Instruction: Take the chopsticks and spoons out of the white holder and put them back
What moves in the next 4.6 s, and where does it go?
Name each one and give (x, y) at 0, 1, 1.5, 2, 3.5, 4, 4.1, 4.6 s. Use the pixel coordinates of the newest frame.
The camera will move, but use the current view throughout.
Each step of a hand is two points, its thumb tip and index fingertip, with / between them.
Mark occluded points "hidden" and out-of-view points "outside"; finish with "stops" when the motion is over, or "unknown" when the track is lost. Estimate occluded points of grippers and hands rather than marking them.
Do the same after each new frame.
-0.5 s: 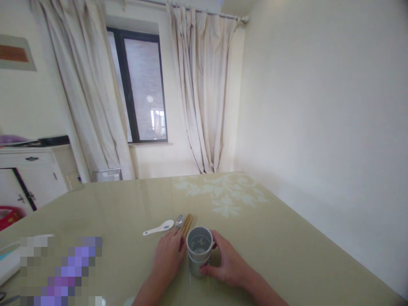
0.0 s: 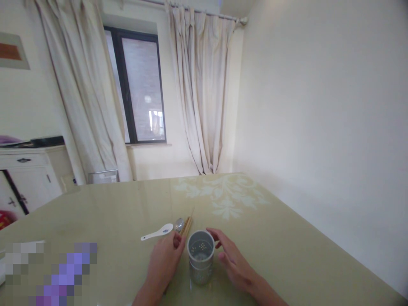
wooden chopstick: (188, 226) (201, 226) (200, 228) (198, 229) (200, 226) stops
wooden chopstick: hidden hidden hidden (177, 251) (207, 222) (203, 228) stops
dark wooden chopstick: hidden hidden hidden hidden hidden (174, 259) (174, 259) (182, 246)
left hand: (184, 235)/(182, 243) (189, 234)/(185, 235) unknown
right hand: (220, 252)/(206, 230) (189, 217)/(196, 220) (188, 217)/(195, 221) (191, 216)/(196, 219) (205, 200)/(205, 206) (200, 208)/(203, 218) (200, 209)/(203, 219) (203, 198)/(207, 209)

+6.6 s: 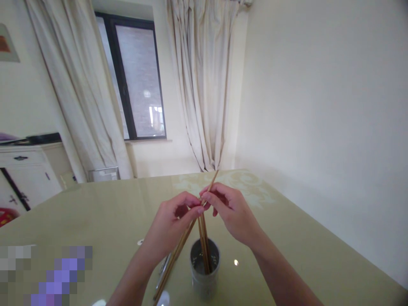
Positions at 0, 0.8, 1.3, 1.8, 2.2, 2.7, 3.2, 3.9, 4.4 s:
white ceramic spoon: (141, 242) (141, 242) (141, 242) (141, 242) (141, 242) (141, 242) (141, 242) (202, 218) (208, 250)
wooden chopstick: (195, 218) (206, 232) hidden hidden hidden hidden hidden hidden hidden
wooden chopstick: hidden (168, 265) (168, 234) (212, 224) (205, 232) hidden hidden hidden hidden
wooden chopstick: hidden hidden (168, 263) (168, 263) (166, 266) (195, 220) (209, 228) hidden hidden
left hand: (201, 205)/(198, 209) (181, 237)/(182, 236) (185, 209)/(179, 216) (175, 232)/(175, 232) (176, 237)/(177, 239) (200, 210)/(197, 216) (160, 228)/(162, 223) (205, 205)/(201, 205) (174, 237)/(174, 235)
right hand: (205, 191)/(200, 195) (204, 221)/(209, 231) (200, 197)/(195, 200) (208, 201)/(211, 205) (201, 215)/(204, 222) (205, 192)/(203, 199) (207, 209)/(210, 220) (204, 197)/(202, 205) (205, 229)/(206, 238)

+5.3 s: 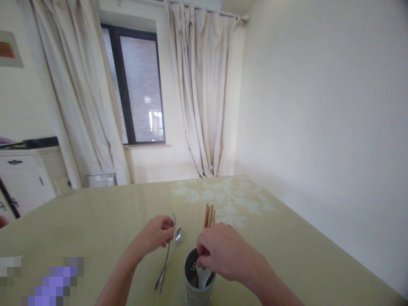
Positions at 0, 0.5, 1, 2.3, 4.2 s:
metal spoon: (168, 247) (193, 244) (199, 243) (198, 238) (198, 238)
metal spoon: (170, 256) (170, 256) (168, 260) (202, 228) (205, 245)
left hand: (178, 230)/(173, 234) (208, 224)/(206, 227) (179, 235)/(180, 228) (189, 198)/(201, 202) (197, 262)/(199, 254)
right hand: (200, 262)/(201, 259) (202, 210)/(204, 221) (197, 224)/(195, 222) (208, 208)/(204, 205) (187, 296)/(205, 242)

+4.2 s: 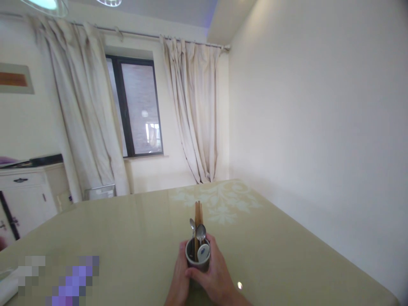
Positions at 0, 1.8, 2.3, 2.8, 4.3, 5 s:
white utensil holder: (198, 259) (240, 221) (240, 221) (240, 221) (230, 224) (194, 247)
right hand: (187, 276)/(201, 236) (165, 277)/(160, 270) (168, 278)/(158, 262) (176, 269)/(171, 255) (236, 212)/(235, 213) (199, 232)/(197, 230)

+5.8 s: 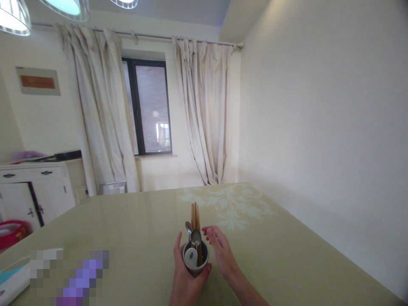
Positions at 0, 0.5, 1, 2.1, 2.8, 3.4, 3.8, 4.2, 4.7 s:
metal spoon: (189, 231) (189, 231) (189, 231) (189, 231) (189, 231) (189, 231) (198, 226) (206, 221) (207, 209)
metal spoon: (196, 242) (196, 242) (196, 242) (196, 242) (196, 242) (196, 242) (196, 242) (204, 222) (205, 210)
bunch of wooden chopsticks: (196, 225) (199, 221) (222, 195) (196, 189) (201, 198) (183, 201) (169, 239) (167, 254) (168, 255)
left hand: (206, 258)/(180, 232) (207, 264)/(179, 237) (210, 271)/(175, 238) (198, 214)/(199, 230) (203, 220)/(198, 231) (189, 210)/(181, 219) (171, 246)/(168, 240) (171, 253)/(170, 241) (173, 243)/(168, 242)
right hand: (209, 227)/(201, 231) (189, 213)/(191, 222) (225, 182)/(221, 188) (209, 189)/(209, 194) (214, 188)/(212, 185) (203, 196)/(205, 183) (195, 239)/(193, 238) (211, 211)/(207, 218) (218, 197)/(215, 202)

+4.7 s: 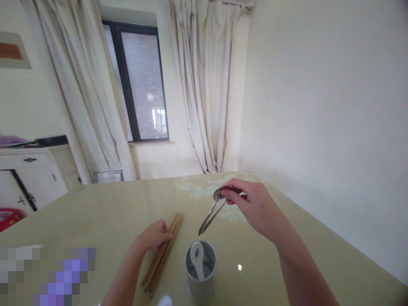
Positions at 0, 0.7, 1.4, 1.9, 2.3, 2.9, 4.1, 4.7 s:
white utensil holder: (201, 271) (201, 271) (201, 271) (201, 271) (201, 271) (202, 268) (208, 253) (207, 264)
white ceramic spoon: (198, 259) (198, 259) (196, 259) (201, 229) (178, 200) (154, 225) hidden (155, 243)
metal spoon: (214, 213) (182, 195) (157, 232) (155, 242) (155, 242) (155, 242) (165, 239) hidden
metal spoon: (210, 212) (180, 196) (158, 232) (156, 240) (156, 240) (156, 240) (167, 239) hidden
bunch of wooden chopsticks: (163, 252) (163, 252) (163, 252) (163, 252) (163, 252) (163, 252) (163, 252) (189, 226)
left hand: (170, 236)/(166, 234) (182, 201)/(184, 209) (154, 230)/(156, 230) (172, 207)/(172, 212) (180, 199)/(180, 208) (151, 222)/(150, 226) (166, 231)/(167, 227) (186, 235)/(187, 235)
right hand: (223, 191)/(220, 197) (205, 196)/(205, 182) (200, 240)/(201, 244) (213, 207)/(214, 212) (203, 205)/(202, 194) (199, 291)/(200, 247) (209, 270)/(205, 237) (204, 286)/(203, 243)

